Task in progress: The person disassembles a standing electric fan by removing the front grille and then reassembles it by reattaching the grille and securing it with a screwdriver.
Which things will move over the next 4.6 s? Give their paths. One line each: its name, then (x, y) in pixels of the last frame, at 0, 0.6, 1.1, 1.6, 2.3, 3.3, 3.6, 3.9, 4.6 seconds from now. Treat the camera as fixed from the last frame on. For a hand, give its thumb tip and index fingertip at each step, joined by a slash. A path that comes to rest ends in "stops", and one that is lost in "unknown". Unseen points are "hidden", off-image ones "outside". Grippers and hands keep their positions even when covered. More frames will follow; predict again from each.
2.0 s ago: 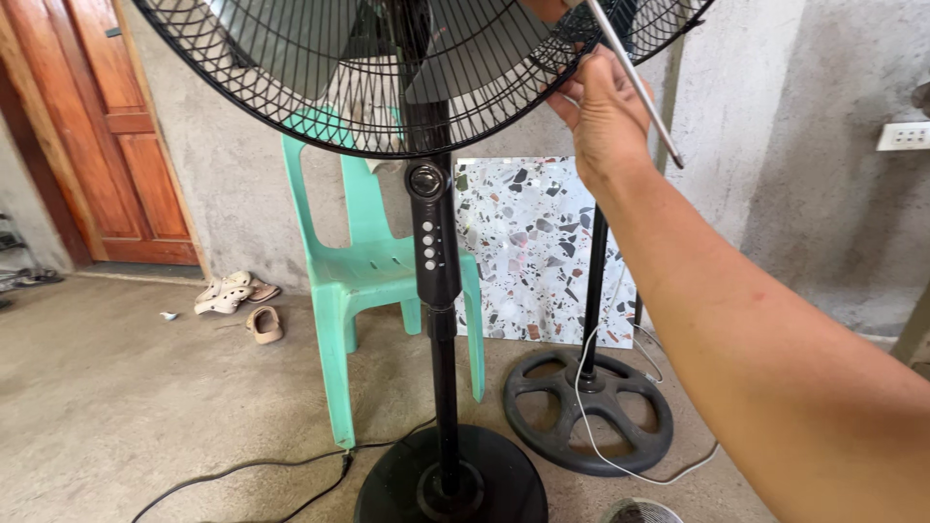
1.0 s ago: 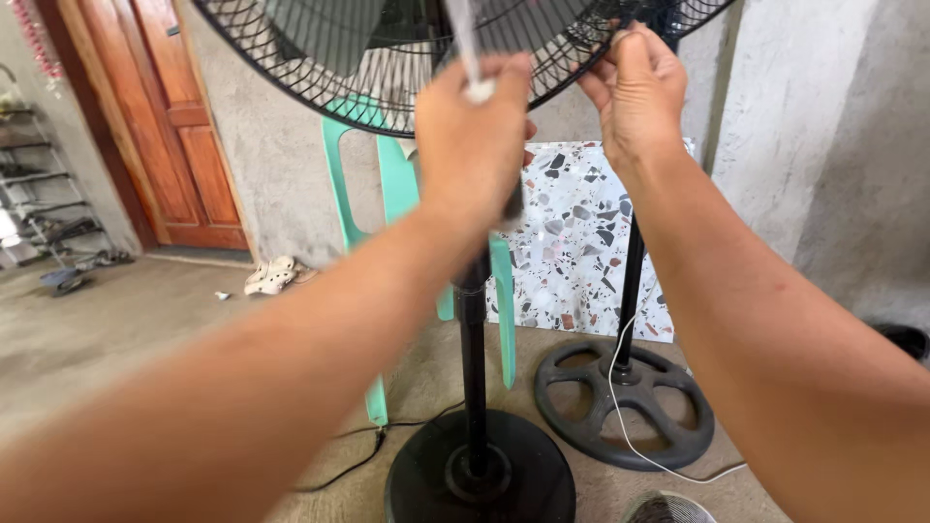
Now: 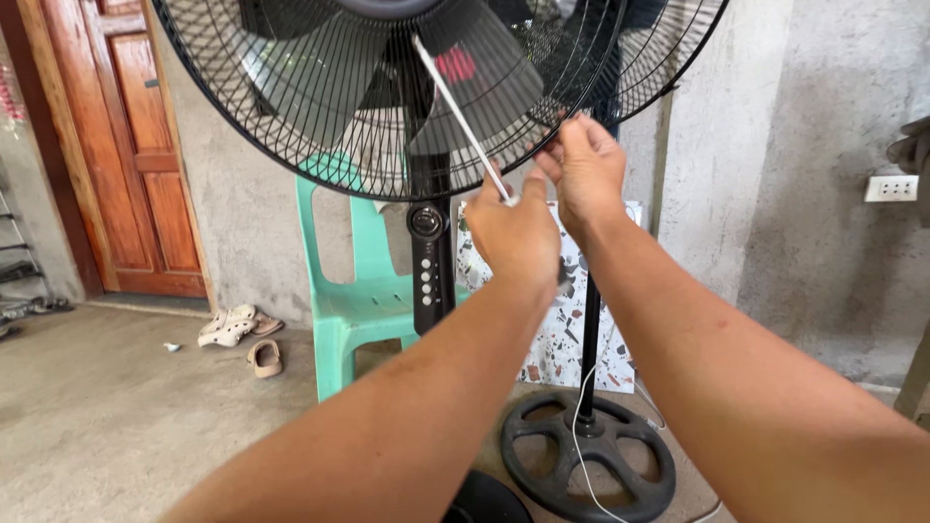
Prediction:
screwdriver with gray handle: (504, 196) (484, 185) (479, 185) (474, 182) (475, 190) (367, 232) (367, 223) (367, 224) (375, 232)
black front fan grille with Sofitec badge: (392, 36) (403, 77) (415, 112) (419, 129) (420, 137) (443, 175) (446, 174) (448, 174) (428, 182)
left hand: (536, 178)/(507, 163) (513, 167)/(509, 168) (509, 163)/(502, 160) (507, 156)/(508, 158) (501, 169)/(501, 165) (381, 182)/(384, 187) stops
right hand: (567, 115)/(556, 113) (565, 117)/(560, 120) (562, 135)/(559, 133) (541, 140)/(531, 133) (536, 147)/(531, 145) (534, 143)/(527, 145) (538, 145)/(529, 145) (527, 146)/(524, 147) (464, 177)/(459, 177)

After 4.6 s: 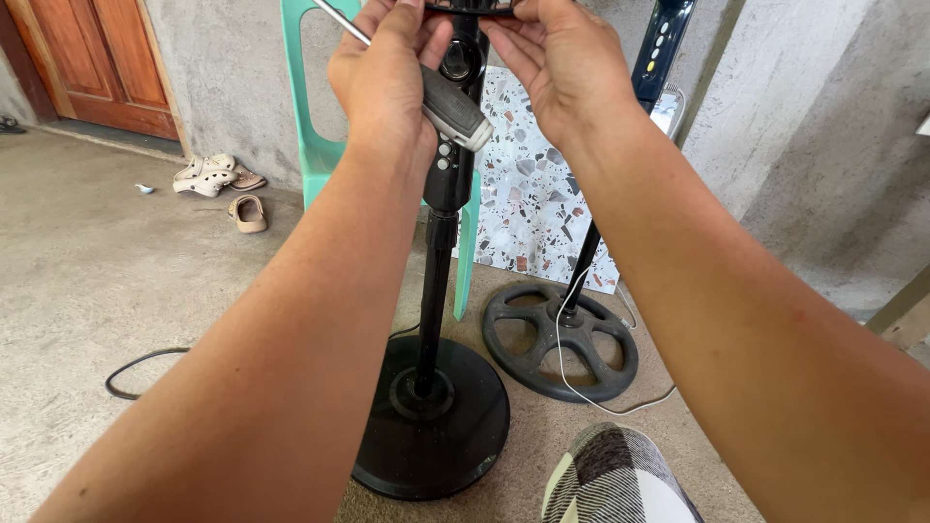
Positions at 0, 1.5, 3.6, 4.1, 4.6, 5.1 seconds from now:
screwdriver with gray handle: (395, 67) outside hidden hidden hidden hidden
black front fan grille with Sofitec badge: (468, 6) outside outside outside outside outside
right hand: (524, 1)/(516, 1) (518, 3)/(515, 17) outside unknown

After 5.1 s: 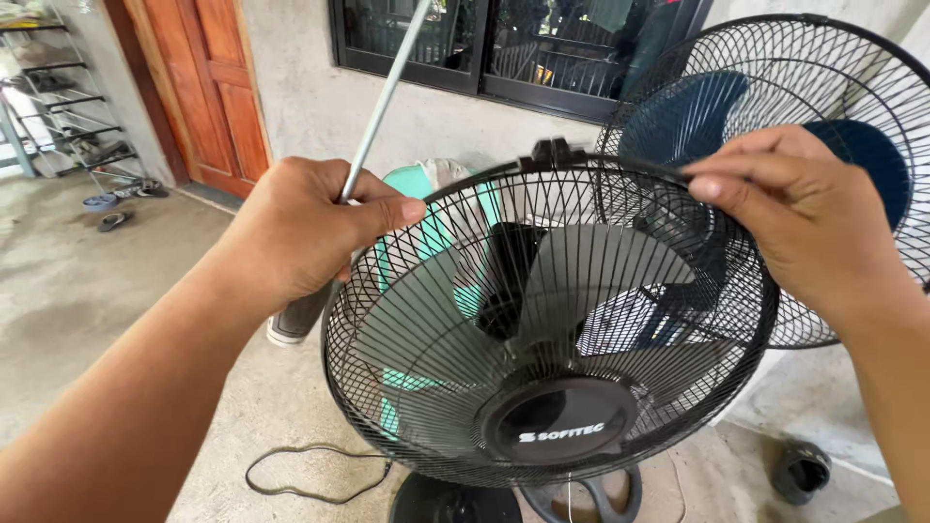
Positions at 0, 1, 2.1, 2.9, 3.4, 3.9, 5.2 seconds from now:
screwdriver with gray handle: (344, 199) (351, 162) (361, 185) (342, 120) (321, 178) (357, 105) (350, 173)
black front fan grille with Sofitec badge: (555, 370) (546, 362) (551, 366) (550, 368) (549, 368) (529, 367) (559, 363)
left hand: (423, 208)/(398, 225) (372, 116)/(353, 142) (368, 190)/(395, 178) (368, 134)/(390, 128) (398, 188)/(406, 216) (383, 130)/(402, 123) (422, 186)/(400, 195)
right hand: (707, 189)/(696, 176) (560, 149)/(549, 136) (579, 157)/(567, 143) (587, 157)/(574, 141) (589, 155)/(574, 137) (592, 153)/(577, 135) (604, 156)/(585, 136)

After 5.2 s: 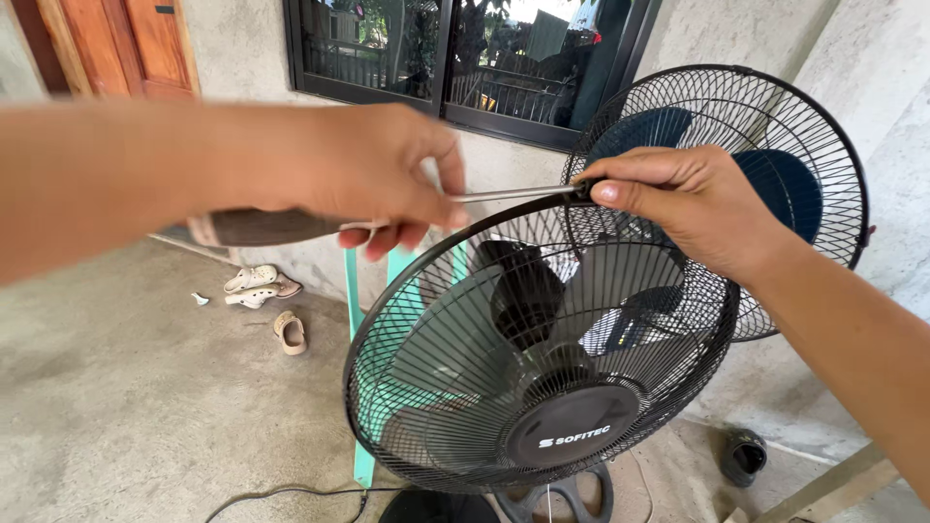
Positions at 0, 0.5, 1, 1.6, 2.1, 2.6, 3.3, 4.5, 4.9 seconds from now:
screwdriver with gray handle: (385, 211) (405, 210) (400, 164) (425, 186) (429, 190) (513, 146) (511, 159) (450, 151) (441, 144)
black front fan grille with Sofitec badge: (559, 378) (562, 378) (557, 376) (555, 376) (553, 381) (551, 381) (547, 386) (536, 393) (540, 401)
left hand: (452, 223)/(429, 230) (462, 204)/(446, 223) (478, 176)/(461, 176) (475, 188)/(463, 202) (485, 206)/(445, 218) (571, 207)/(535, 177) (561, 216)/(530, 194) (538, 190)/(520, 172) (534, 181)/(507, 164)
right hand: (603, 195)/(584, 178) (606, 192)/(589, 173) (602, 189)/(585, 170) (599, 192)/(581, 171) (594, 192)/(577, 175) (584, 187)/(567, 169) (771, 277)/(775, 258) (636, 489)/(593, 472) (646, 515)/(624, 491)

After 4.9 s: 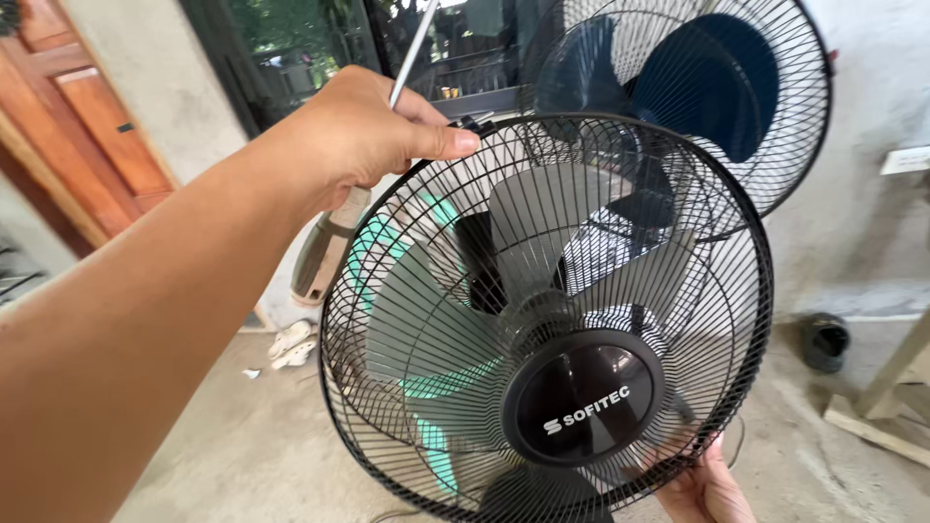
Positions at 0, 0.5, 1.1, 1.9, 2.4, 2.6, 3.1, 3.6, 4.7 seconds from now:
screwdriver with gray handle: (378, 145) (376, 121) (504, 297) (571, 448) (514, 369) (462, 357) (519, 432) (688, 312) outside
black front fan grille with Sofitec badge: (567, 356) (601, 363) outside outside (858, 497) (843, 487) outside outside outside
left hand: (473, 149)/(448, 142) (489, 132)/(463, 122) (640, 297)/(618, 255) (710, 461)/(663, 456) (710, 372)/(654, 363) (613, 387)/(567, 364) (665, 395)/(612, 412) (809, 367)/(762, 358) (866, 493)/(814, 481)
right hand: (716, 436)/(688, 420) (785, 436)/(747, 422) outside outside outside outside outside outside outside

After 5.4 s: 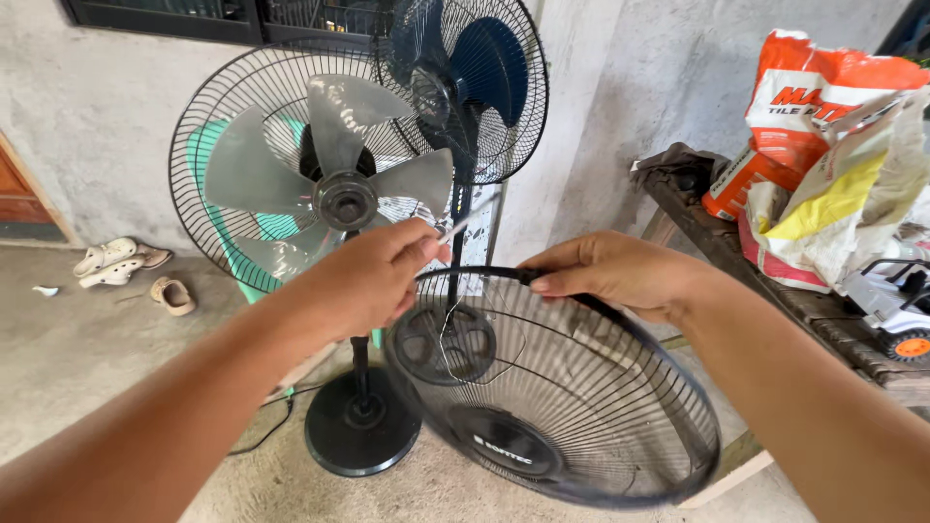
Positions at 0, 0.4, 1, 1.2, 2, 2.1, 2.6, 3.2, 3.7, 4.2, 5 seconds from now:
screwdriver with gray handle: (392, 276) (374, 278) (321, 226) (287, 228) (269, 248) (269, 248) (267, 357) (291, 299) (283, 320) (301, 266) (248, 222)
black front fan grille with Sofitec badge: (541, 400) (467, 369) (424, 371) (427, 368) (437, 371) (430, 376) (437, 376) (449, 405) (439, 365) (453, 374) (472, 321)
left hand: (439, 246)/(442, 257) (410, 277)/(405, 283) (396, 225)/(390, 248) (372, 225)/(362, 256) (344, 237)/(347, 263) (349, 225)/(352, 250) (372, 310)/(378, 350) (344, 311)/(339, 296) (339, 309)/(334, 335) (361, 278)/(352, 276) (326, 230)/(313, 243)
right hand: (537, 289)/(516, 282) (546, 284)/(541, 268) (540, 248)/(532, 229) (529, 239)/(526, 225) (516, 254)/(509, 241) (515, 252)/(509, 240) (508, 277)/(497, 261) (502, 282)/(484, 270) (511, 280)/(493, 263) (523, 269)/(509, 252) (594, 198)/(592, 185)

